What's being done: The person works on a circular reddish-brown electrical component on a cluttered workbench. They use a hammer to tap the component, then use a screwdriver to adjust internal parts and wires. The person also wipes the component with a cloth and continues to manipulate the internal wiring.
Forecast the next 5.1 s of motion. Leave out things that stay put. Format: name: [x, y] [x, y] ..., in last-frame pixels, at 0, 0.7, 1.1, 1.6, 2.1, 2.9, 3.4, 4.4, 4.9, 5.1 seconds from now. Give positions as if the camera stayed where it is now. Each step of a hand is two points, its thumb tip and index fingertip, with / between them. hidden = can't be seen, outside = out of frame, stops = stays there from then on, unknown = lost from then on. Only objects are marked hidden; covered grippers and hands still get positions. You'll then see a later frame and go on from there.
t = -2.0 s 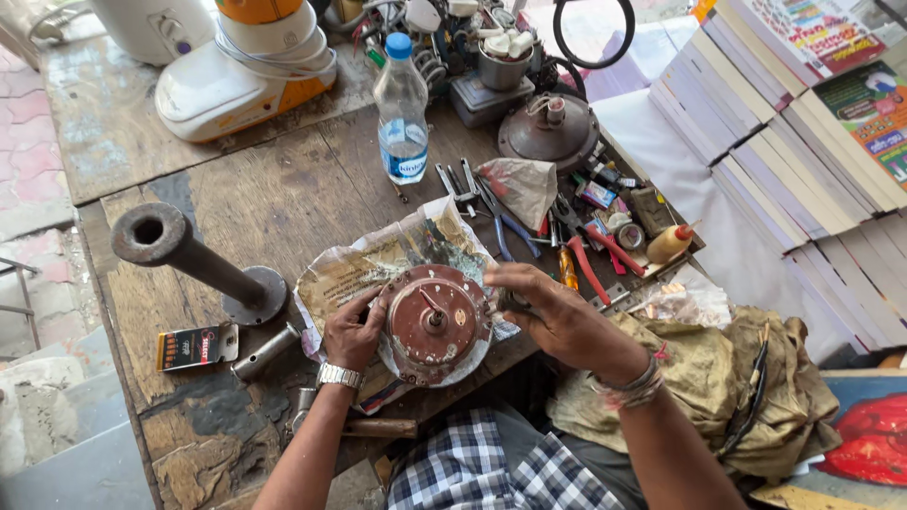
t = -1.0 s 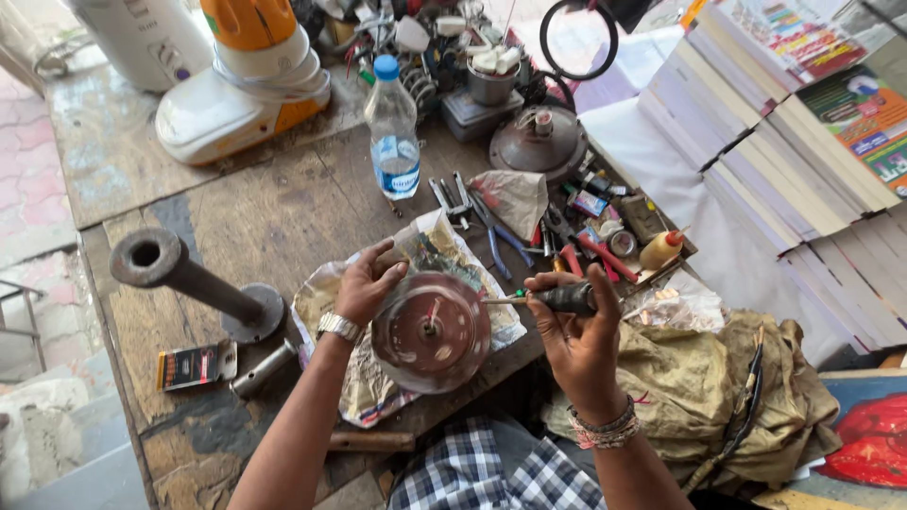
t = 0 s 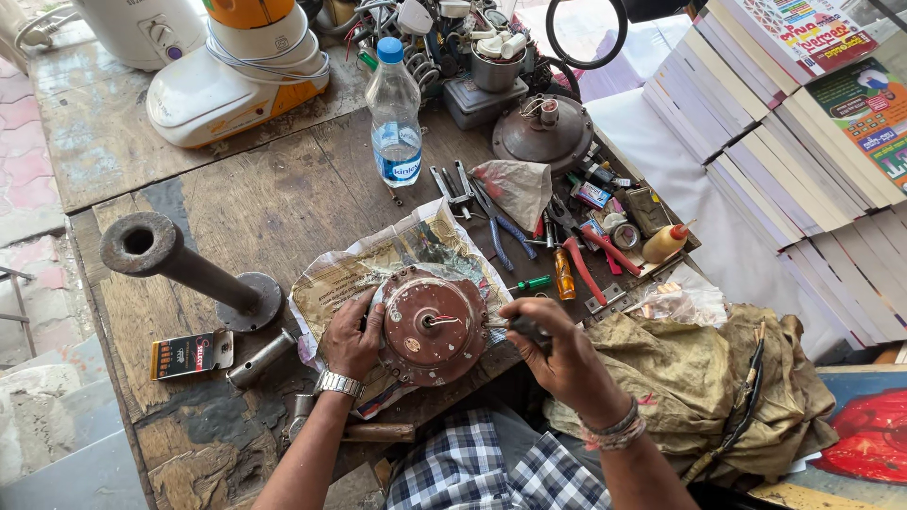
black-handled screwdriver: [519, 327] [504, 301] [507, 303] [524, 299] [521, 302] [521, 308] [510, 300] [519, 299] [524, 303] [534, 293]
right hand: [506, 341]/[520, 306] [504, 312]/[495, 289] [529, 272]/[509, 282] [544, 316]/[514, 324] [550, 325]/[526, 336] [571, 263]/[552, 269] [542, 251]/[515, 255] [554, 310]/[537, 323] [566, 283]/[549, 267] [510, 301]/[544, 255]

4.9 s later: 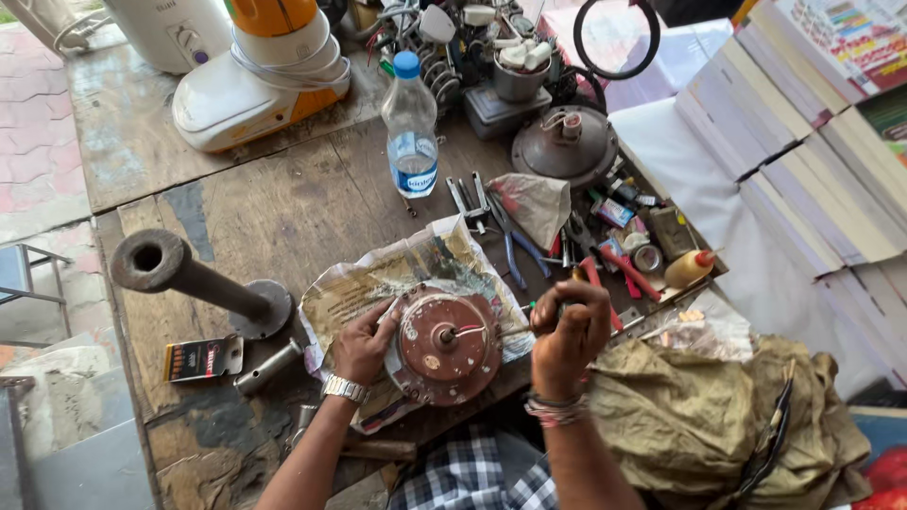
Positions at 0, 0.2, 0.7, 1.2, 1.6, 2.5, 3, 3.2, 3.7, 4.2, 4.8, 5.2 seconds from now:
black-handled screwdriver: [536, 324] [547, 314] [570, 305] [559, 310] [554, 314] [538, 305] [528, 302] [528, 294] [528, 301] [531, 298] [540, 293] [537, 303]
left hand: [394, 315]/[389, 302] [391, 322]/[380, 301] [398, 291]/[372, 261] [386, 321]/[385, 304] [392, 324]/[386, 302] [396, 319]/[392, 296] [396, 313]/[393, 291] [399, 310]/[394, 291] [401, 310]/[400, 290] stops
right hand: [581, 306]/[564, 288] [522, 320]/[559, 275] [550, 315]/[643, 277] [543, 320]/[600, 279] [537, 322]/[591, 285] [526, 315]/[553, 277] [530, 306]/[531, 282] [551, 312]/[538, 316] [540, 281]/[529, 291] [563, 260]/[546, 267] [580, 257]/[560, 259] [593, 261]/[563, 263]

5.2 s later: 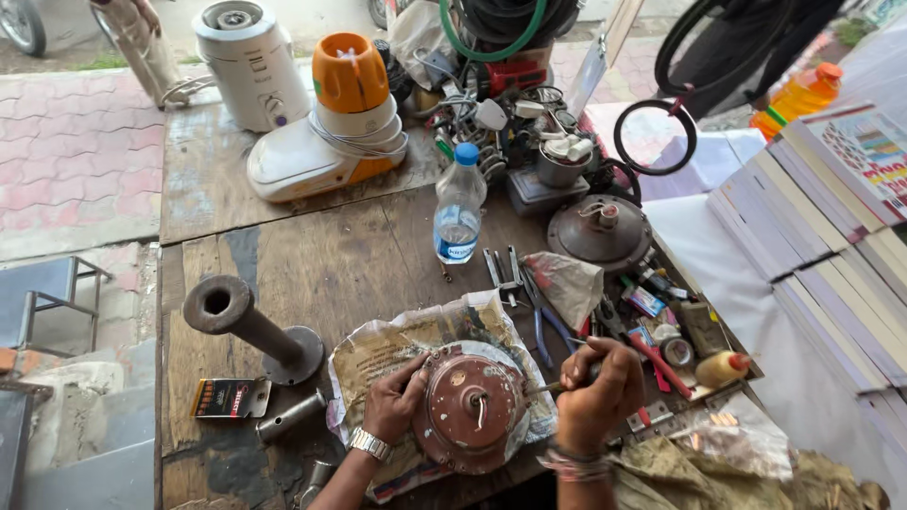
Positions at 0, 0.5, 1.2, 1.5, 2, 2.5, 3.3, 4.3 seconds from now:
reddish-brown ceiling fan motor: [472, 407] [471, 407] [473, 405] [470, 397] [473, 387] [467, 393] [471, 400] [473, 400]
black-handled screwdriver: [561, 384] [552, 384] [563, 385] [553, 383] [591, 375] [592, 384] [587, 389] [570, 378]
left hand: [423, 376]/[423, 354] [424, 373]/[424, 353] [426, 373]/[423, 355] [427, 365]/[424, 345] [421, 359]/[400, 318] [416, 376]/[414, 353] [425, 380]/[420, 351] [427, 378]/[422, 349]
right hand: [623, 349]/[591, 347] [607, 359]/[566, 344] [623, 346]/[603, 354] [573, 344]/[572, 342] [571, 381]/[662, 350] [573, 392]/[653, 365] [562, 390]/[634, 376] [538, 380]/[594, 361]

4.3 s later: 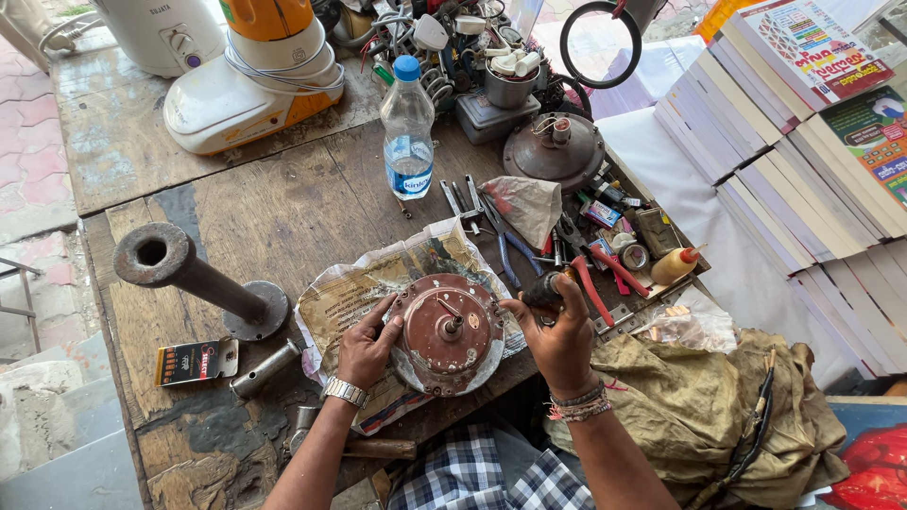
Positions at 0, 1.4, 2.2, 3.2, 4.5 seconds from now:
black-handled screwdriver: [537, 295] [524, 300] [533, 285] [525, 291] [525, 314]
right hand: [507, 302]/[558, 275] [572, 273]/[558, 262] [571, 254]/[548, 259] [555, 309]/[532, 310] [529, 332]/[534, 311]

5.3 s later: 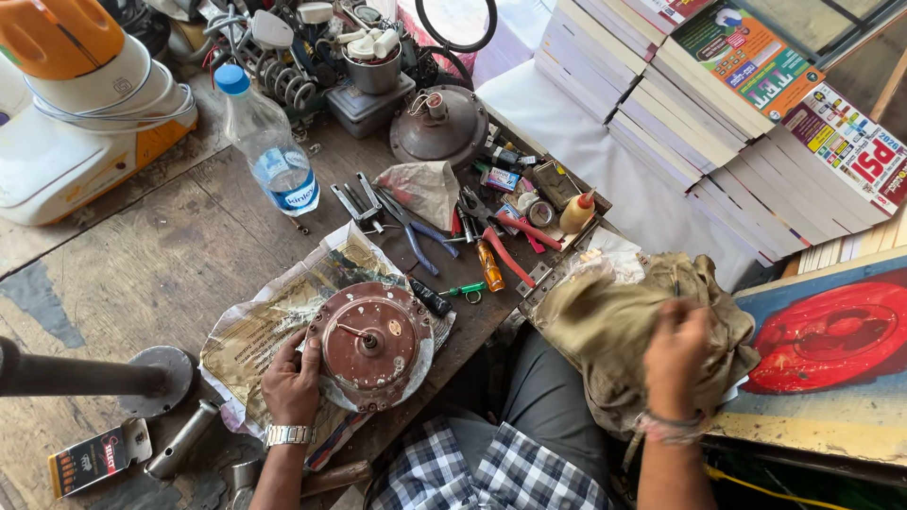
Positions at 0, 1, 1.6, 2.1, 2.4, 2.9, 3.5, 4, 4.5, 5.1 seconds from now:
reddish-brown ceiling fan motor: [370, 344] [370, 348] [383, 339] [370, 301] [364, 298] [346, 351] [364, 332] [348, 350] [349, 345] [318, 352]
khaki wiping cloth: [616, 319] [747, 272] [506, 426] [384, 338] [385, 343] [391, 329] [438, 297] [398, 325] [413, 327] [352, 390]
left hand: [313, 341]/[305, 330] [314, 343]/[306, 333] [329, 333]/[321, 322] [324, 340]/[330, 348] [345, 330]/[332, 329] [334, 326]/[324, 314] [334, 325]/[326, 314] [336, 324]/[328, 312] [336, 325]/[329, 316] [338, 426]/[307, 388]
right hand: [666, 299]/[672, 307] [866, 223]/[902, 158] [512, 409]/[504, 398] [379, 344]/[367, 329] [392, 327]/[378, 325] [376, 337]/[389, 307] [493, 241]/[491, 220] [375, 337]/[377, 309] [402, 341]/[411, 319] [363, 426]/[347, 392]

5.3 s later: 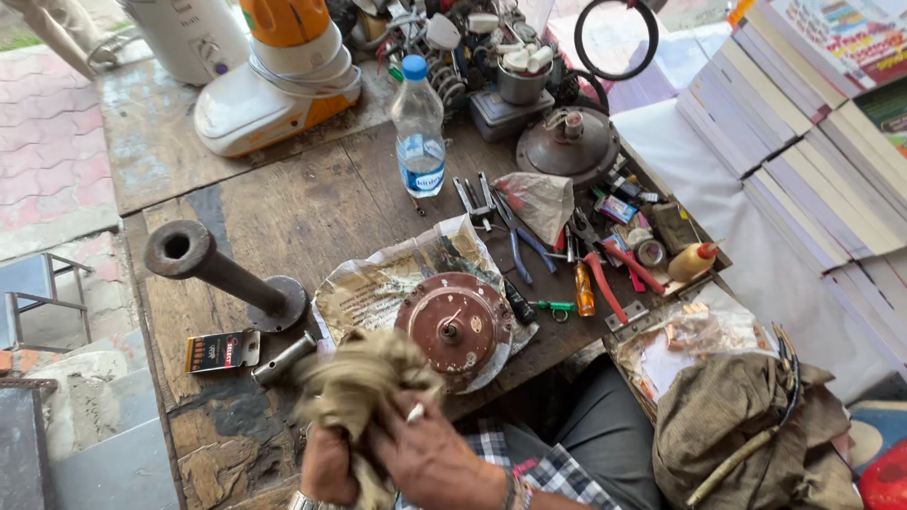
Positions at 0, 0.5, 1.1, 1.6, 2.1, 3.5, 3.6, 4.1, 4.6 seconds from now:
reddish-brown ceiling fan motor: [452, 330] [452, 330] [452, 330] [452, 331] [452, 335] [523, 416] [517, 423] [473, 363] [447, 349]
khaki wiping cloth: [364, 390] [396, 419] [375, 414] [252, 389] [250, 400] stops
left hand: [339, 397]/[359, 380] [408, 427]/[418, 386] [392, 413]/[369, 400] [340, 383]/[319, 374] [487, 306]/[481, 323] [375, 244]/[411, 302] [389, 251]/[417, 306] [374, 231]/[398, 278] [341, 219]/[372, 266]
right hand: [390, 451]/[364, 410] [424, 438]/[423, 392] [421, 436]/[414, 388] [497, 366]/[513, 343] [500, 331]/[506, 313] [471, 342]/[475, 320] [464, 343]/[473, 316] [396, 391]/[399, 350] [370, 427]/[352, 401]

